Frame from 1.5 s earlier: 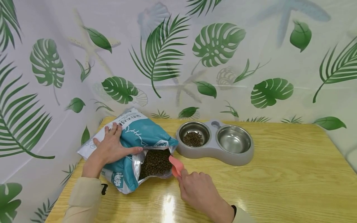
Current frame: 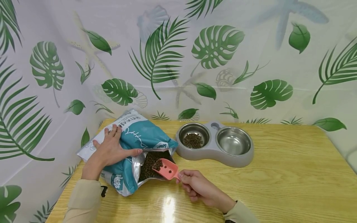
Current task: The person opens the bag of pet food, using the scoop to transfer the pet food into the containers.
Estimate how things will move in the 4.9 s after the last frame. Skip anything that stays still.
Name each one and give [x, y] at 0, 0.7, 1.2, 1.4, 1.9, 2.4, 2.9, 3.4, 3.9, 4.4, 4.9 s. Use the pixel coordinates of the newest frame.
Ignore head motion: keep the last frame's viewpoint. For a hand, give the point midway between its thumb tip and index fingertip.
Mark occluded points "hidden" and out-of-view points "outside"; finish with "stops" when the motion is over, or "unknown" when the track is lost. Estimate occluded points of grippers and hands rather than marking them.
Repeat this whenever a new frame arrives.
pink plastic scoop: [169, 170] [165, 167] [193, 139] [202, 136] [204, 134] [203, 135] [201, 132] [179, 164] [173, 171] [168, 171] [168, 170]
right hand: [183, 173] [183, 169] [203, 144] [210, 140] [211, 141] [209, 141] [209, 139] [198, 162] [189, 170] [182, 171] [181, 172]

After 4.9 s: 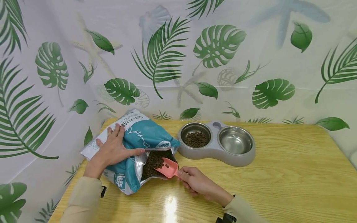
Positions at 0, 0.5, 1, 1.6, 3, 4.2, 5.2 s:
pink plastic scoop: [170, 168] [171, 167] [168, 163] [178, 151] [206, 132] [177, 168] [172, 169]
right hand: [183, 171] [186, 170] [184, 167] [192, 156] [213, 137] [191, 168] [182, 171]

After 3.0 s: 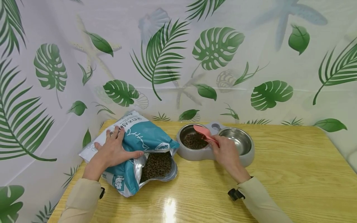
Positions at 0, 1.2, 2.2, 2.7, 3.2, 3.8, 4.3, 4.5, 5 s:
pink plastic scoop: [205, 134] [177, 169] [171, 171] [170, 169] [171, 169] [167, 165] [192, 141] [195, 138] [204, 137]
right hand: [212, 138] [191, 170] [182, 172] [182, 171] [184, 171] [186, 167] [202, 146] [206, 142] [210, 139]

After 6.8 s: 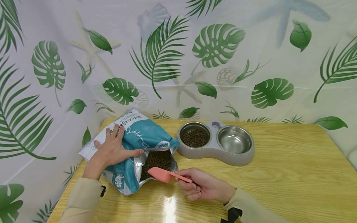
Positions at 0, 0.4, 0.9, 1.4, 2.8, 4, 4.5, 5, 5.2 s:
pink plastic scoop: [164, 175] [162, 172] [166, 167] [170, 168] [185, 141] [203, 133] [204, 133] stops
right hand: [183, 171] [176, 172] [179, 169] [185, 170] [199, 146] [209, 135] [210, 135] stops

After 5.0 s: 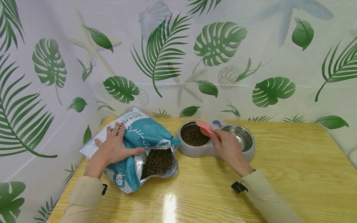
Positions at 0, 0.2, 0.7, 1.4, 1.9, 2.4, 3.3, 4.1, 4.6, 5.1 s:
pink plastic scoop: [206, 129] [205, 130] [188, 152] [174, 167] [168, 165] [166, 166] [166, 165] [167, 162] [175, 154] [201, 136]
right hand: [214, 133] [213, 133] [208, 153] [189, 168] [182, 166] [182, 168] [180, 167] [184, 166] [193, 158] [211, 141]

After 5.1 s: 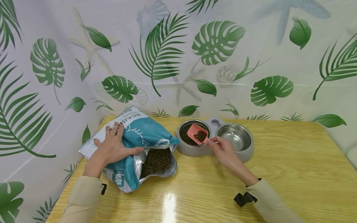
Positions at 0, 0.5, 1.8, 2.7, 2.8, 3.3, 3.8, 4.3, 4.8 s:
pink plastic scoop: [200, 135] [205, 133] [205, 131] [184, 161] [181, 163] [172, 169] [169, 165] stops
right hand: [210, 140] [214, 136] [213, 137] [202, 164] [199, 166] [187, 172] [182, 168] [178, 169] [183, 169]

